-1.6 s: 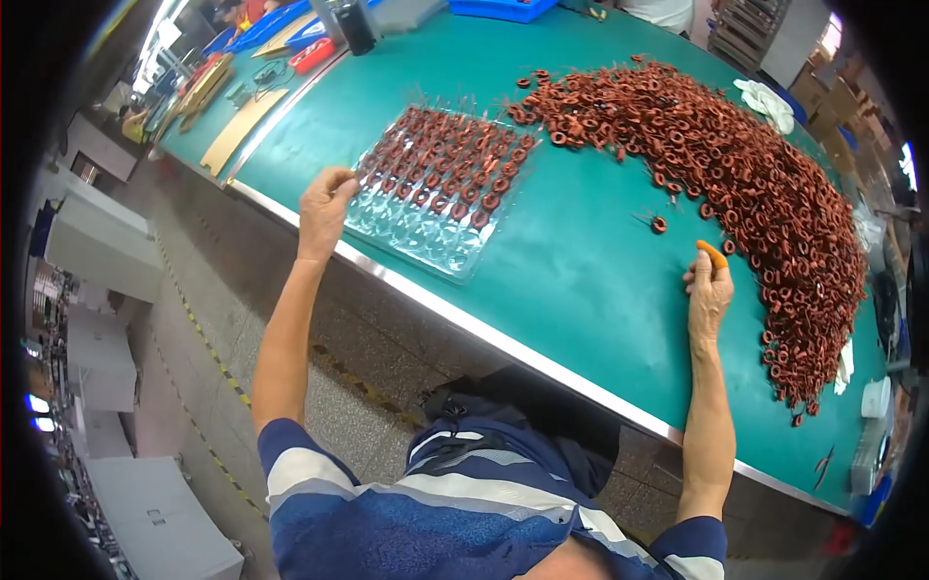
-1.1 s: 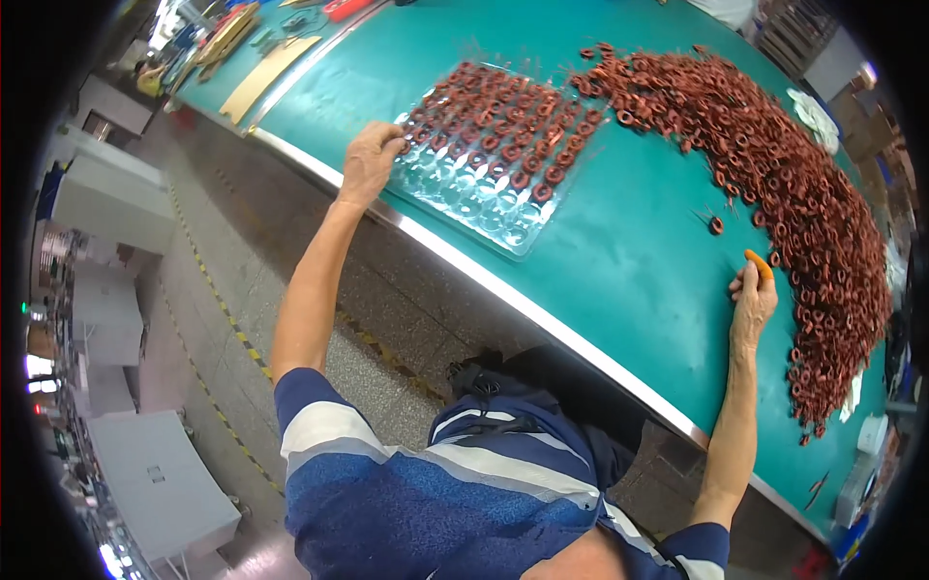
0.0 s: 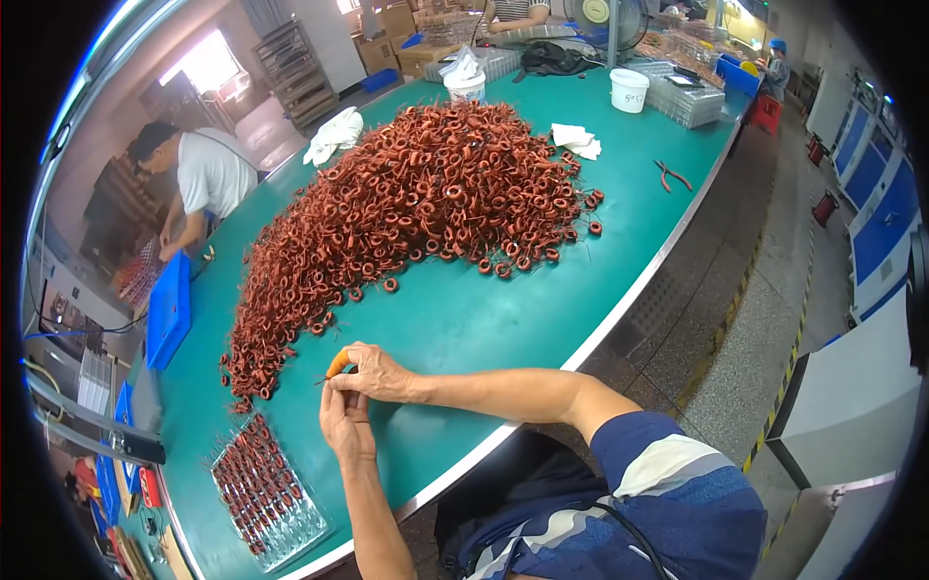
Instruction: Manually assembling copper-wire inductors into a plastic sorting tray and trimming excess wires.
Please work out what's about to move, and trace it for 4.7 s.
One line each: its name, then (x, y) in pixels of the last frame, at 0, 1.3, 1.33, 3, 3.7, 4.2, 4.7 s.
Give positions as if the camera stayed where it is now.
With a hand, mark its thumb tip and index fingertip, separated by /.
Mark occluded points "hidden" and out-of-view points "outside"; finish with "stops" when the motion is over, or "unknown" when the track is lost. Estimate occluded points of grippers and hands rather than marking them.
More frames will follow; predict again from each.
copper-wound ring inductor: (332, 381) (352, 364) (354, 363) (340, 374) (351, 370) (333, 380) (338, 382)
left hand: (329, 386)/(337, 372) (356, 363)/(362, 352) (355, 363)/(362, 352) (354, 365)/(347, 352) (356, 367)/(368, 359) (343, 368)/(347, 359) (343, 370)/(349, 364)
right hand: (333, 384)/(334, 375) (355, 351)/(361, 352) (355, 352)/(362, 355) (348, 355)/(364, 358) (356, 346)/(371, 352) (354, 344)/(360, 353) (351, 357)/(347, 354)

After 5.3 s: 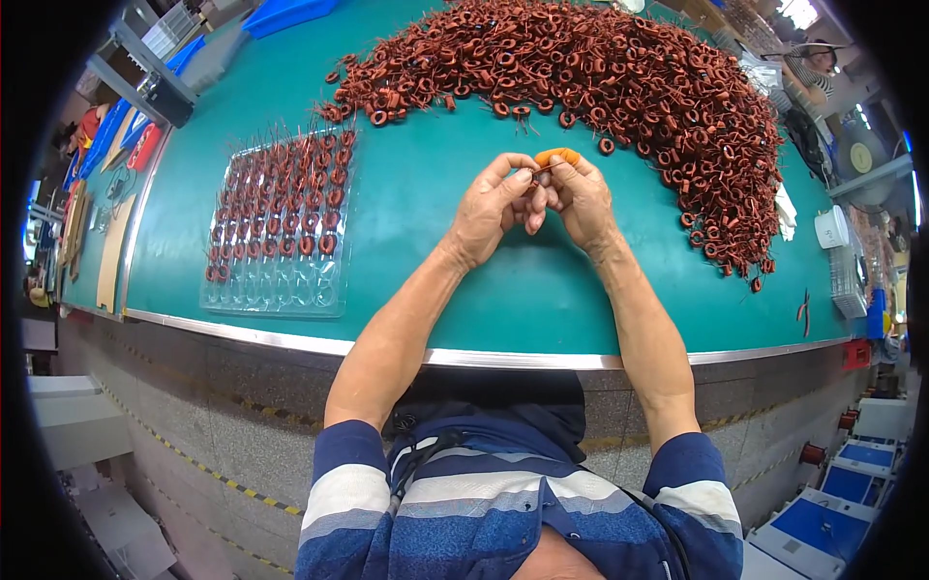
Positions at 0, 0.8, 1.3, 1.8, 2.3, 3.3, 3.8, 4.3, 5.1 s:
copper-wound ring inductor: (539, 177) (531, 190) (521, 183) (530, 172) (513, 188) (233, 268) stops
copper-wound ring inductor: (521, 112) (521, 112) (521, 112) (521, 112) (521, 112) (521, 112) (521, 112) (533, 115) (567, 183)
left hand: (525, 170)/(536, 169) (541, 202)/(531, 183) (539, 192)/(520, 181) (525, 174)/(531, 169) (523, 184)/(523, 184) (239, 260)/(238, 260) (234, 274)/(232, 266) (433, 256)/(435, 244) (567, 188)/(570, 178)
right hand: (555, 156)/(538, 161) (544, 170)/(541, 187) (540, 176)/(542, 184) (542, 164)/(532, 152) (530, 172)/(527, 172) (578, 153)/(561, 154) (596, 142)/(610, 135) (526, 125)/(537, 120) (575, 171)/(561, 174)

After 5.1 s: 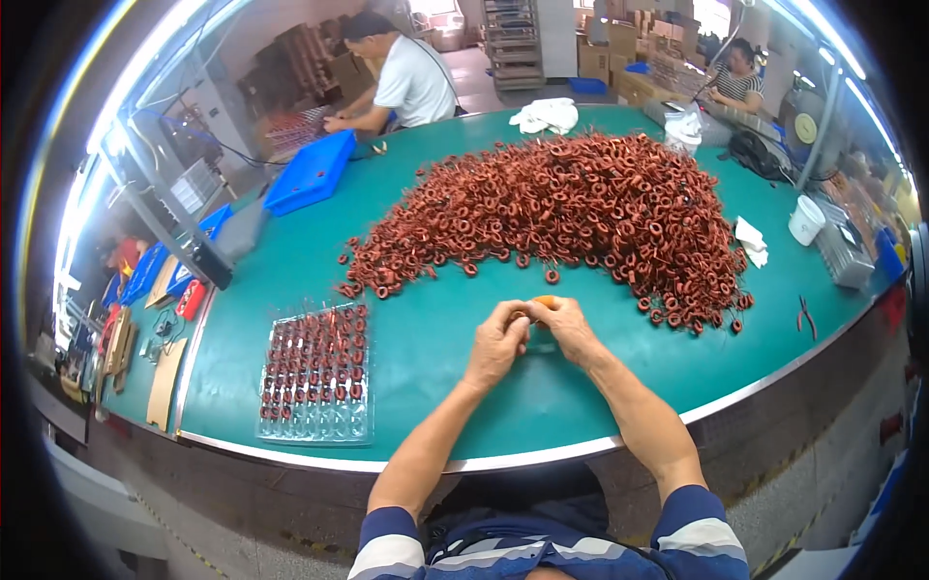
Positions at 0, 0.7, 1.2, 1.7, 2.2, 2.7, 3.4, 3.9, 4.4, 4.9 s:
copper-wound ring inductor: (520, 315) (513, 313) (503, 320) (497, 322) (501, 320) (512, 325) stops
left hand: (526, 318)/(528, 309) (514, 309)/(525, 308) (510, 315)/(516, 317) (512, 319)/(513, 316) (513, 328)/(513, 318) (521, 326)/(528, 322) (520, 326)/(524, 325) (519, 324)/(528, 326) (515, 325)/(520, 330) (521, 327)/(514, 316)

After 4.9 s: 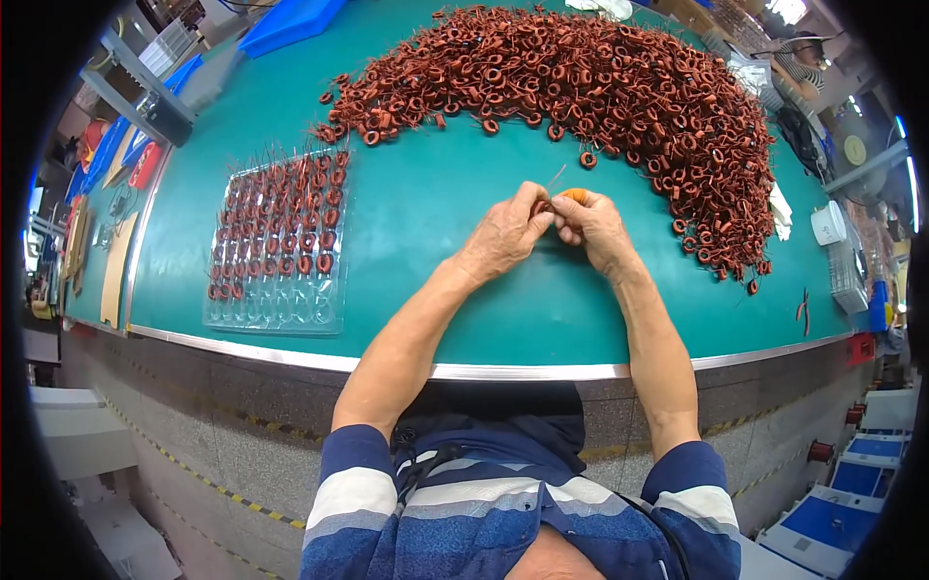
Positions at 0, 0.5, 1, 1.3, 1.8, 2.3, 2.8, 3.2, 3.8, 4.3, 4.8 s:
copper-wound ring inductor: (541, 207) (544, 224) (534, 207) (537, 200) (533, 210) (255, 260) (260, 279) hidden hidden hidden hidden
copper-wound ring inductor: hidden hidden hidden hidden hidden hidden hidden hidden hidden (482, 151) (496, 167)
left hand: (546, 210)/(538, 195) (541, 241)/(539, 222) (543, 204)/(543, 193) (540, 200)/(546, 202) (539, 211)/(541, 209) (261, 267)/(262, 261) (253, 273)/(251, 270) (285, 207)/(282, 201) (413, 65)/(405, 64) (480, 108)/(489, 98) (489, 155)/(484, 131)
right hand: (557, 194)/(552, 207) (555, 211)/(552, 222) (561, 194)/(555, 200) (553, 194)/(547, 183) (566, 179)/(549, 192) (579, 175)/(562, 181) (584, 177)/(569, 183) (571, 183)/(558, 190) (562, 185)/(548, 192) (555, 184)/(544, 191) (542, 188)/(534, 194)

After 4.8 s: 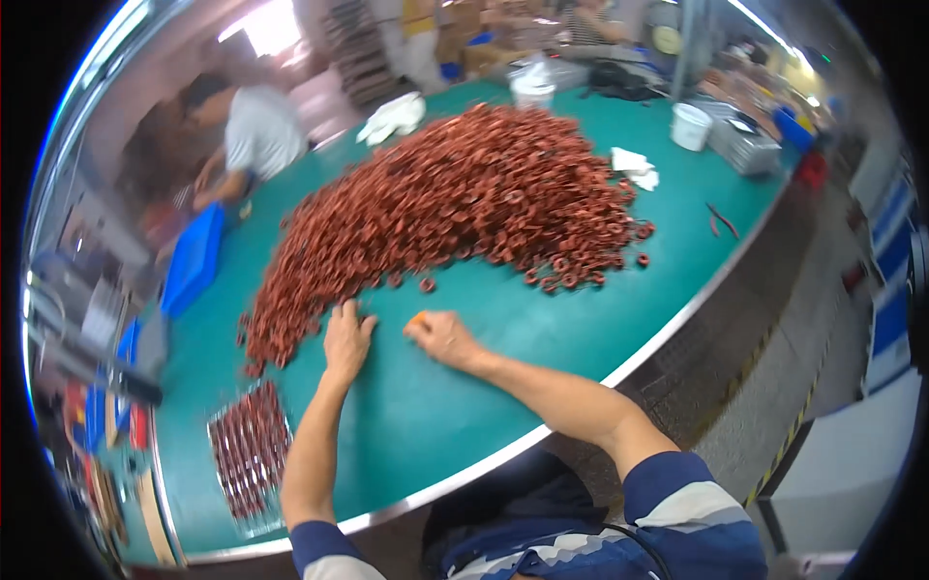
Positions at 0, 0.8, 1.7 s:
copper-wound ring inductor: (370, 331) (397, 342) (412, 347)
left hand: (370, 319)/(356, 303) (408, 338)/(415, 331) (404, 346)/(414, 340)
right hand: (411, 325)/(413, 331) (399, 331)/(395, 325) (411, 328)/(414, 325)

